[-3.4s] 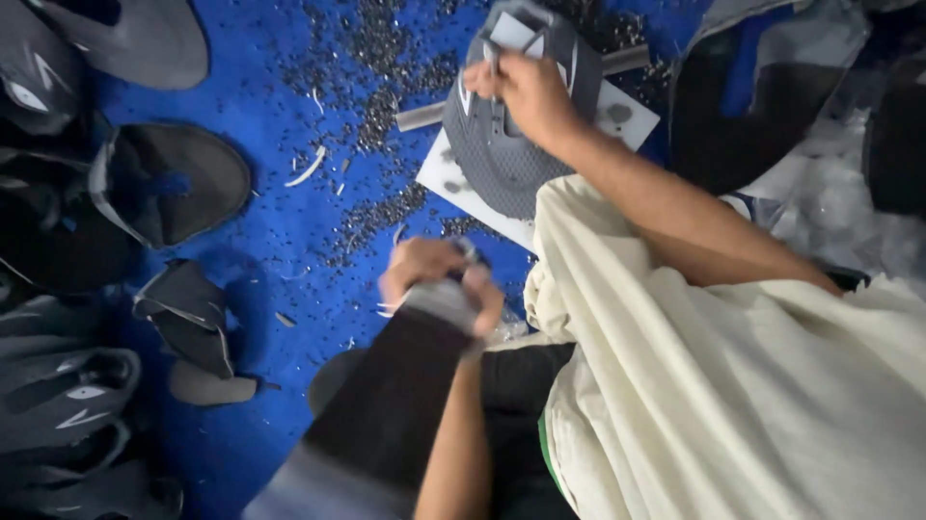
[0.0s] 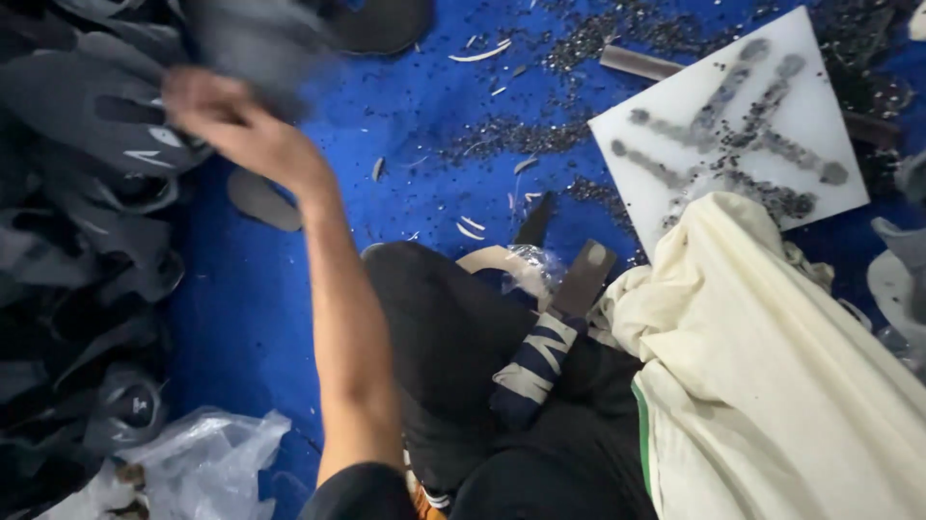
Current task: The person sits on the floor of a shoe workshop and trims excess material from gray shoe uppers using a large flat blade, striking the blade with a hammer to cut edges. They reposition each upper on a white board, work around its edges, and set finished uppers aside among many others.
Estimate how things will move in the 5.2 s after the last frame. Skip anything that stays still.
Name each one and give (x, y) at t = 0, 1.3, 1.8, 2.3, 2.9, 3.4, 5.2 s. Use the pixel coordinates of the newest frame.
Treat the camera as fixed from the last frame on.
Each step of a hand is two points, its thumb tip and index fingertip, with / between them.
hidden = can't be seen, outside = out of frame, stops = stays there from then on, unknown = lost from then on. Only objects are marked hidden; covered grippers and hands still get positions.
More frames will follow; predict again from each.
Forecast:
flat metal bar with cloth-wrapped handle: (554, 329) (554, 329) (554, 329) (571, 325) (564, 343) (631, 156) (581, 264)
small steel hole punch: hidden hidden hidden (815, 113) (765, 129) (792, 92) (805, 60)
gray shoe upper with white markings: hidden outside (750, 121) (763, 121) stops
left hand: (257, 89)/(227, 84) outside (654, 195)/(692, 173) (587, 353)/(577, 287) (638, 333)/(598, 232) (676, 282)/(641, 244) (744, 263)/(674, 224)

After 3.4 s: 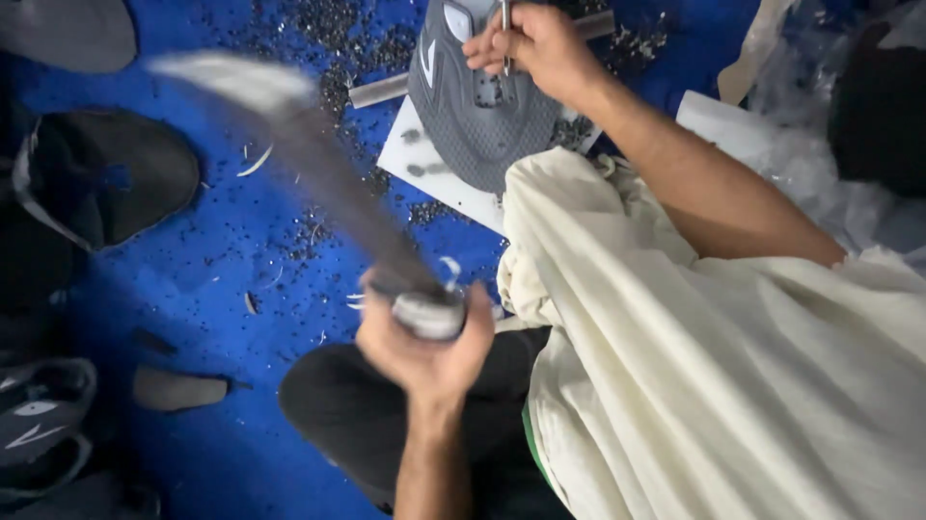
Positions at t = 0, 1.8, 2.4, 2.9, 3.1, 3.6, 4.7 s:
flat metal bar with cloth-wrapped handle: (354, 217) (298, 393) (375, 198) (443, 180) (298, 194) (384, 291) (449, 313)
small steel hole punch: (506, 36) outside (459, 52) (458, 81) (466, 33) (463, 24) outside
left hand: (478, 287)/(426, 274) (471, 270)/(392, 277) (462, 259)/(419, 258) (485, 229)/(448, 231) (468, 256)/(411, 252) (471, 220)/(427, 209) (466, 348)/(435, 351)
right hand: (494, 35)/(490, 44) outside (448, 58)/(445, 64) (456, 91)/(447, 78) (452, 13)/(449, 23) (451, 30)/(454, 44) outside

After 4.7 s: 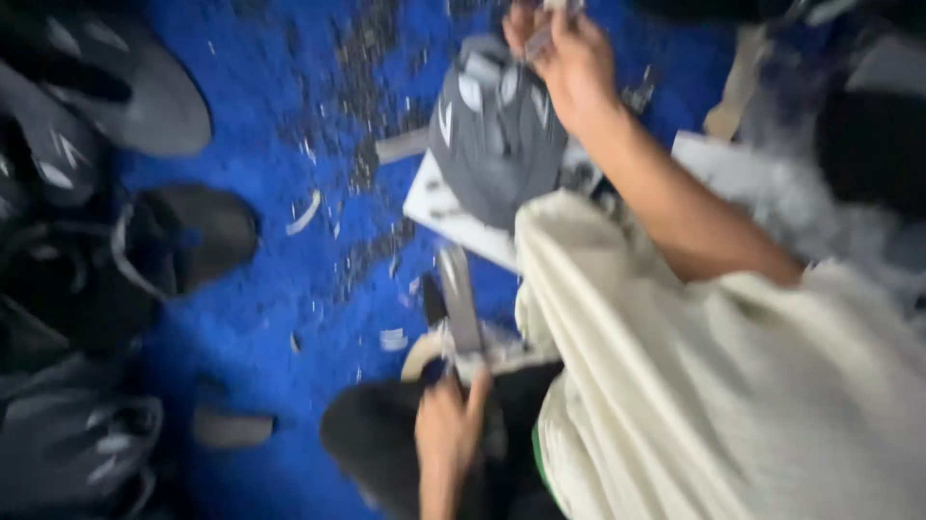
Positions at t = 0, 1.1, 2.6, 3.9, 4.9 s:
flat metal bar with cloth-wrapped handle: (466, 344) (493, 394) (391, 427) (439, 301) (447, 237)
small steel hole punch: (543, 32) hidden (497, 133) (498, 102) (497, 80)
gray shoe upper with white markings: (496, 133) (432, 29) hidden hidden hidden
left hand: (484, 378)/(457, 382) (384, 77)/(387, 33) (484, 314)/(424, 307) (492, 259)/(455, 257) (490, 235)/(456, 223)

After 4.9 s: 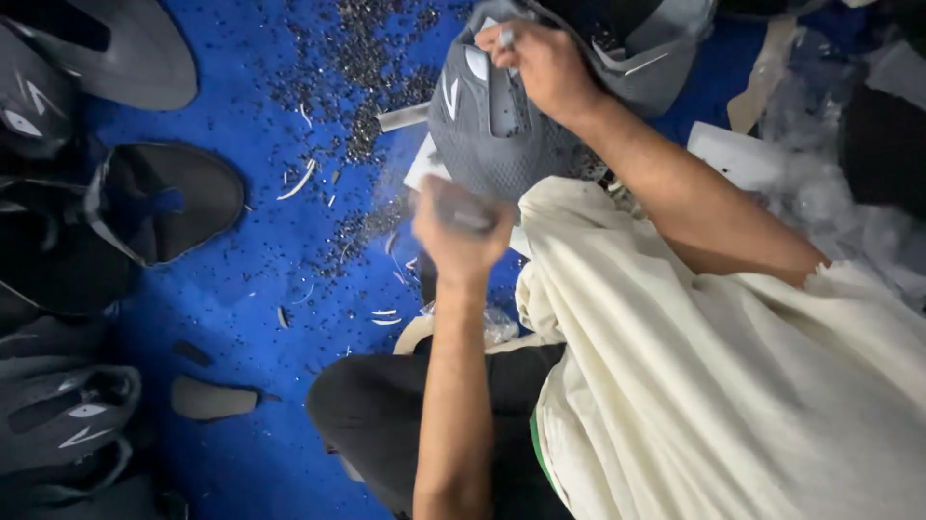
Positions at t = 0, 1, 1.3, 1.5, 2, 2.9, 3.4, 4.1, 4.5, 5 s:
flat metal bar with cloth-wrapped handle: (449, 214) (407, 186) (457, 189) (350, 230) (341, 360) (481, 345) (482, 363) (482, 363) (482, 363) (485, 344)
small steel hole punch: (508, 43) (479, 70) (479, 67) (478, 66) (479, 35) outside (766, 36) hidden hidden (518, 93)
gray shoe upper with white markings: (506, 113) (506, 113) (506, 113) (506, 113) (506, 113) (506, 113) outside hidden hidden hidden
gray shoe upper with white markings: (644, 43) (644, 43) (644, 43) (644, 43) (644, 43) (644, 43) (672, 28) outside (501, 111) (504, 114)
left hand: (494, 213)/(459, 199) (480, 251)/(441, 249) (494, 243)/(454, 235) (484, 233)/(427, 232) (463, 246)/(386, 260) (492, 362)/(460, 350) (359, 30)/(356, 17) (417, 51)/(421, 16) (509, 233)/(516, 184) (515, 377)/(462, 329)
right hand: (501, 32)/(500, 36) (464, 74)/(460, 81) (479, 98)/(463, 86) (471, 45)/(462, 51) (469, 46)/(464, 47) (574, 13)/(563, 9) (703, 59)/(719, 39) unknown

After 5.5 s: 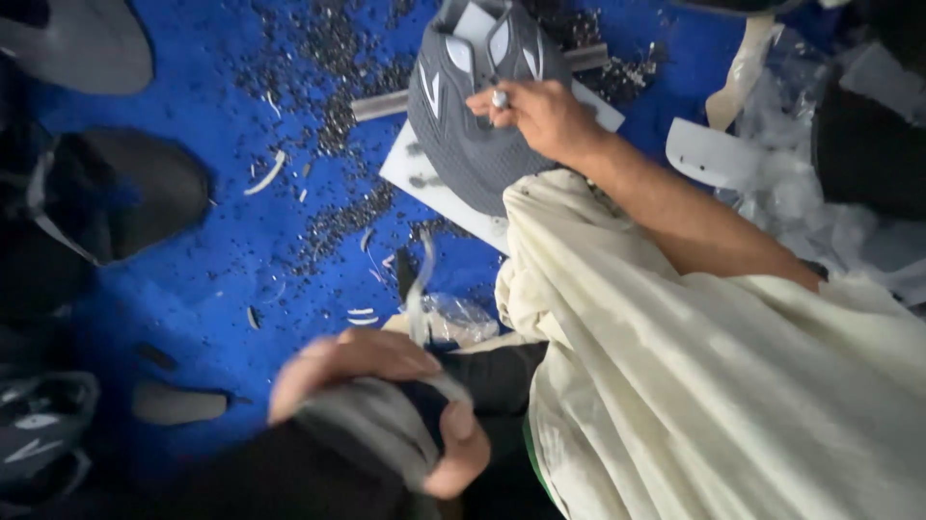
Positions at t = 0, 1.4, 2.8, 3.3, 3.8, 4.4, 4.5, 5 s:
flat metal bar with cloth-wrapped handle: (340, 455) (388, 373) (464, 161) (358, 478) (373, 197) (374, 178) (274, 359) (349, 195)
small steel hole punch: (501, 101) (497, 55) (518, 12) (469, 82) (470, 64) (474, 49) stops
left hand: (469, 357)/(350, 312) (484, 250)/(438, 252) (499, 227)/(465, 211) (466, 417)/(378, 388) (476, 274)/(426, 269) (468, 253)/(427, 253) (454, 271)/(397, 274) (472, 250)/(427, 252)
right hand: (498, 102)/(491, 103) (494, 62)/(487, 66) (501, 20)/(490, 4) (459, 79)/(455, 85) (459, 52)/(458, 60) (459, 49)/(458, 56) (458, 39)/(458, 46) (466, 27)/(463, 36)

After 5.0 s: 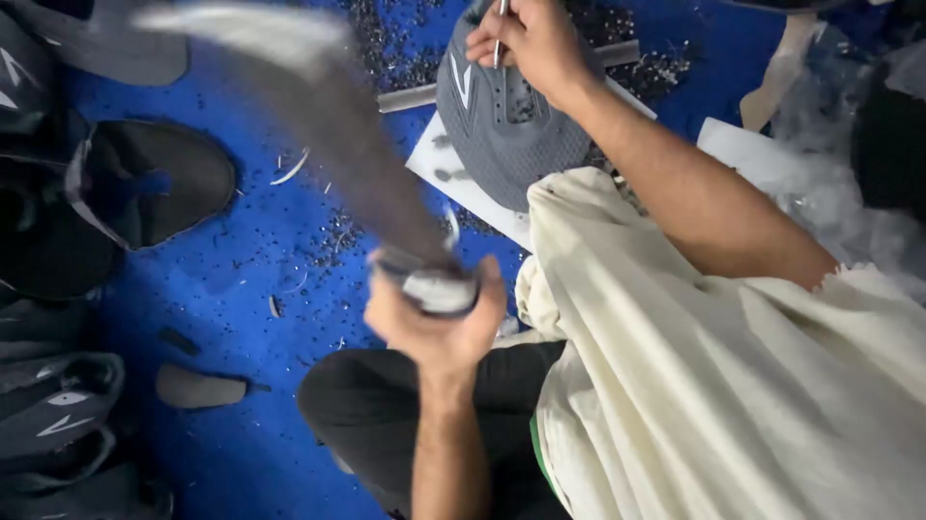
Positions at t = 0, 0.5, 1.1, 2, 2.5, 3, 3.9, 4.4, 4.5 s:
flat metal bar with cloth-wrapped handle: (369, 181) (409, 181) (476, 336) (481, 352) stops
small steel hole punch: (501, 32) (499, 12) outside hidden hidden hidden hidden (614, 70) (637, 55)
gray shoe upper with white markings: (515, 104) (515, 104) (515, 104) (549, 40) hidden hidden hidden hidden hidden
gray shoe upper with white markings: hidden hidden hidden hidden hidden (485, 156) (505, 107) stops
long narrow metal strip: (508, 78) (508, 78) (508, 78) (508, 78) (508, 78) (508, 78) (508, 78) (496, 94) (509, 75)
left hand: (490, 241)/(445, 241) (488, 245)/(435, 240) (488, 348)/(460, 345) (479, 18)/outside (383, 219)/(387, 194) (425, 156)/(410, 134) (502, 219)/(519, 168) (439, 124)/(401, 103) (442, 121)/(418, 113)
right hand: (489, 8)/(485, 18) outside outside unknown

